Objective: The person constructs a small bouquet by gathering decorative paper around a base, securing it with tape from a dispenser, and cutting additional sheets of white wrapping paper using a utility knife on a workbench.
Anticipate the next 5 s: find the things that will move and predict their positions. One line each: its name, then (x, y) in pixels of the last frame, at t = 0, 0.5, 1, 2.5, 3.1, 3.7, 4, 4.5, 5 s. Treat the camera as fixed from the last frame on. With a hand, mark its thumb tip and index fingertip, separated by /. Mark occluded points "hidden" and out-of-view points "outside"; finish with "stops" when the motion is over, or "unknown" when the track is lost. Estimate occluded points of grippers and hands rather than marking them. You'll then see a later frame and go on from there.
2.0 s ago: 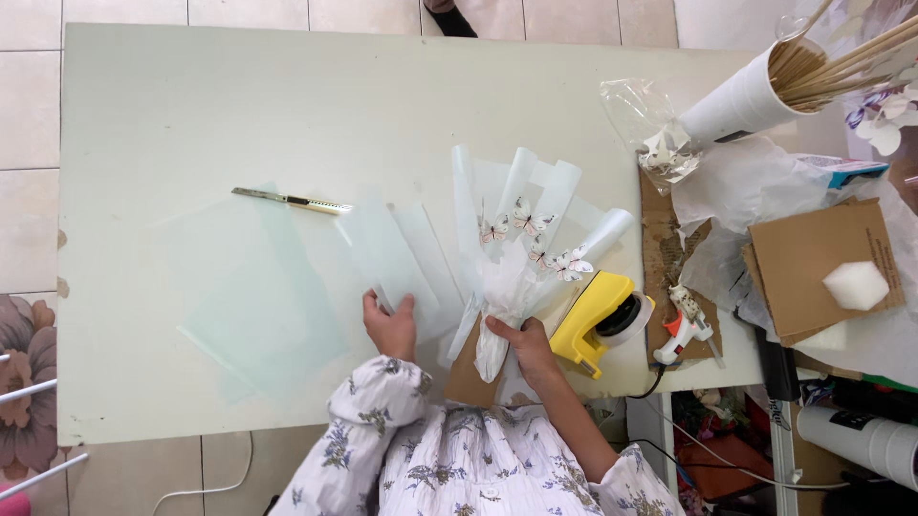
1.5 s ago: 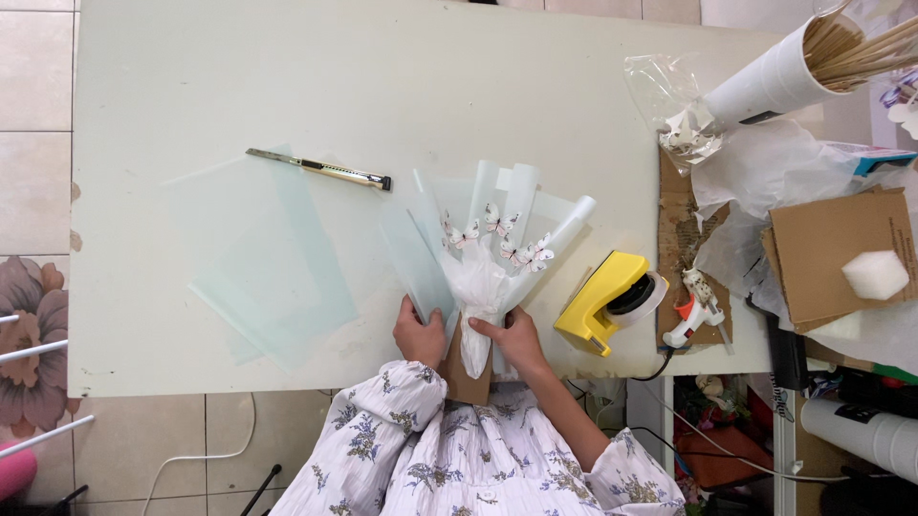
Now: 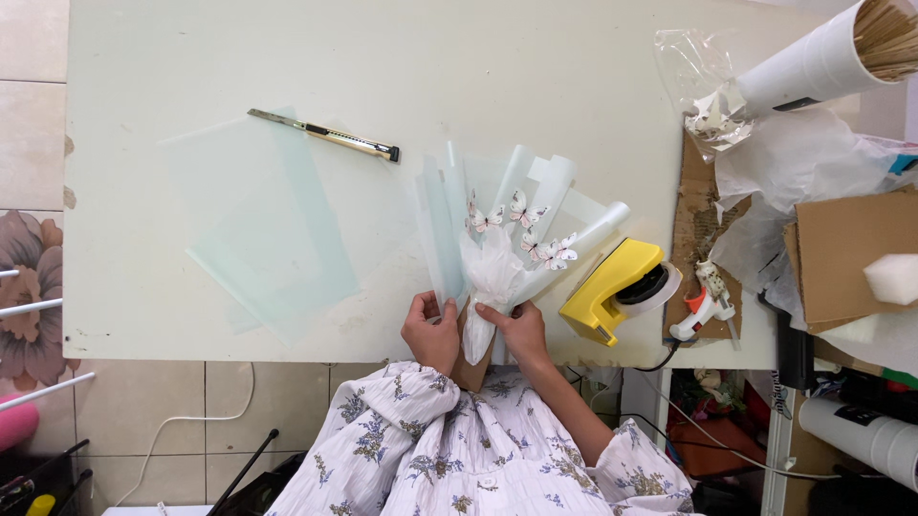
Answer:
folded pale blue wrapping sheet: (438, 239) (440, 238) (441, 237) (447, 233) (439, 232) (437, 228) (446, 233) (452, 230) (449, 218)
left hand: (450, 302)/(441, 297) (443, 307)/(443, 302) (454, 302)/(453, 299) (466, 292)/(459, 287) (442, 286)/(436, 275) (448, 286)/(435, 272) (441, 292)/(446, 286) (457, 293)/(453, 282) (462, 285)/(459, 280)

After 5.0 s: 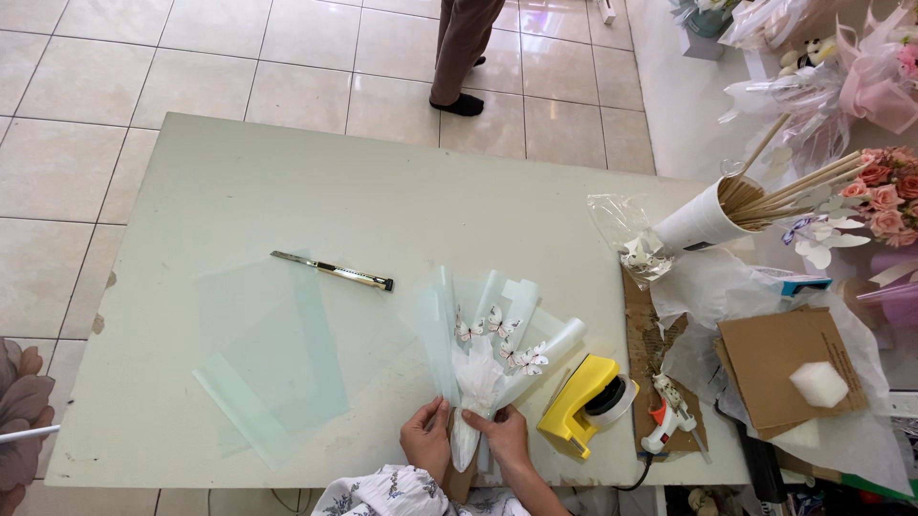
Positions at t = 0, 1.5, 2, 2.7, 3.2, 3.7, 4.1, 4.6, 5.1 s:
left hand: (445, 403)/(443, 399) (445, 400)/(446, 402) (461, 401)/(450, 399) (453, 399)/(446, 401) (453, 401)/(449, 407) (454, 400)/(451, 408) (454, 401)/(454, 406) (455, 402)/(455, 406) (462, 418)/(452, 403)

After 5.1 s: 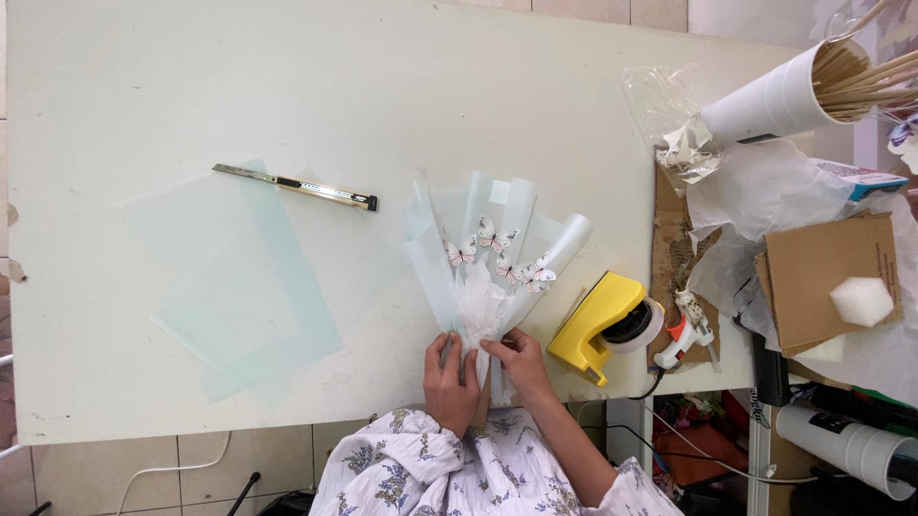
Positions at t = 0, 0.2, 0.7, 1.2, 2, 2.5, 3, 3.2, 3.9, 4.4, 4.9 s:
left hand: (470, 352)/(459, 336) (469, 352)/(458, 335) (472, 351)/(460, 333) (471, 349)/(460, 331) (476, 348)/(464, 330) (475, 349)/(465, 332) (474, 348)/(463, 332) (471, 349)/(463, 331) (472, 334)/(461, 317) stops
right hand: (483, 343)/(486, 334) (524, 331)/(532, 326) (394, 203)/(418, 184) (389, 209)/(395, 189) (396, 272)/(402, 267) (406, 244)/(402, 225) (487, 341)/(504, 360) (478, 336)/(502, 352) (475, 321)/(497, 335) stops

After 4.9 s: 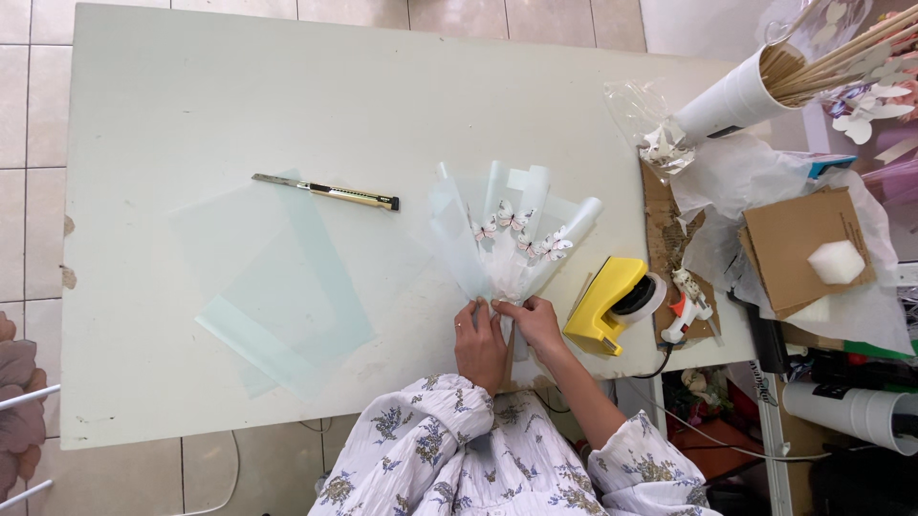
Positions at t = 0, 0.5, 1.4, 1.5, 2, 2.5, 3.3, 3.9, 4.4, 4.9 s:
folded pale blue wrapping sheet: (455, 254) (454, 251) (455, 246) (454, 247) (453, 246) (455, 245) (456, 245) (424, 250) (438, 258) (451, 273)
left hand: (495, 316)/(483, 300) (496, 317)/(490, 300) (493, 317)/(489, 301) (495, 318)/(490, 301) (492, 319)/(489, 303) (494, 317)/(490, 301) (494, 316)/(489, 300) (432, 292)/(414, 289) (452, 307)/(427, 283) (446, 307)/(436, 282)
right hand: (494, 300)/(515, 312) (495, 300)/(516, 311) (502, 314)/(510, 311) (527, 321)/(531, 318) (622, 326)/(627, 330) (508, 310)/(524, 303) (511, 306)/(528, 299) (500, 302)/(512, 301) (435, 308)/(455, 286) (466, 304)/(458, 291)

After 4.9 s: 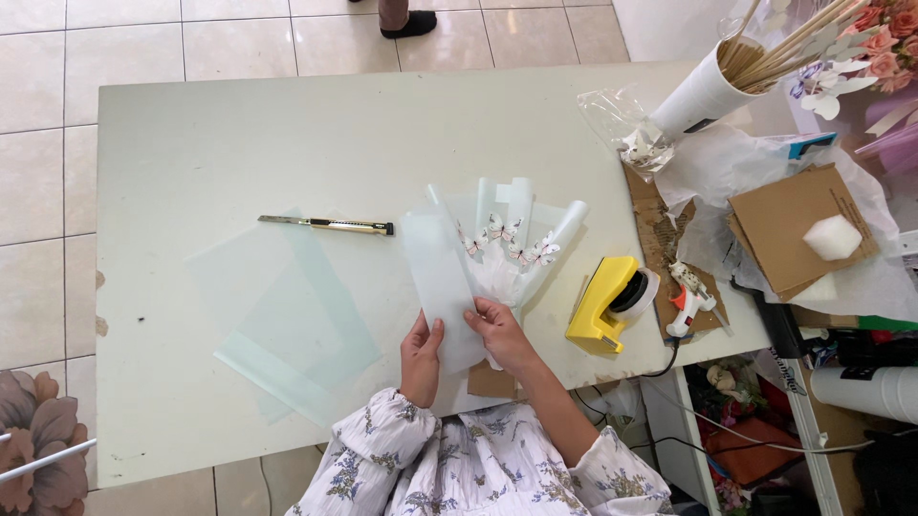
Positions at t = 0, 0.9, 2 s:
folded pale blue wrapping sheet: (443, 287) (458, 277) (469, 263)
left hand: (441, 319)/(431, 297) (461, 322)/(448, 309) (471, 320)/(467, 316)
right hand: (460, 315)/(451, 304) (486, 300)/(494, 297) (486, 310)/(498, 293)

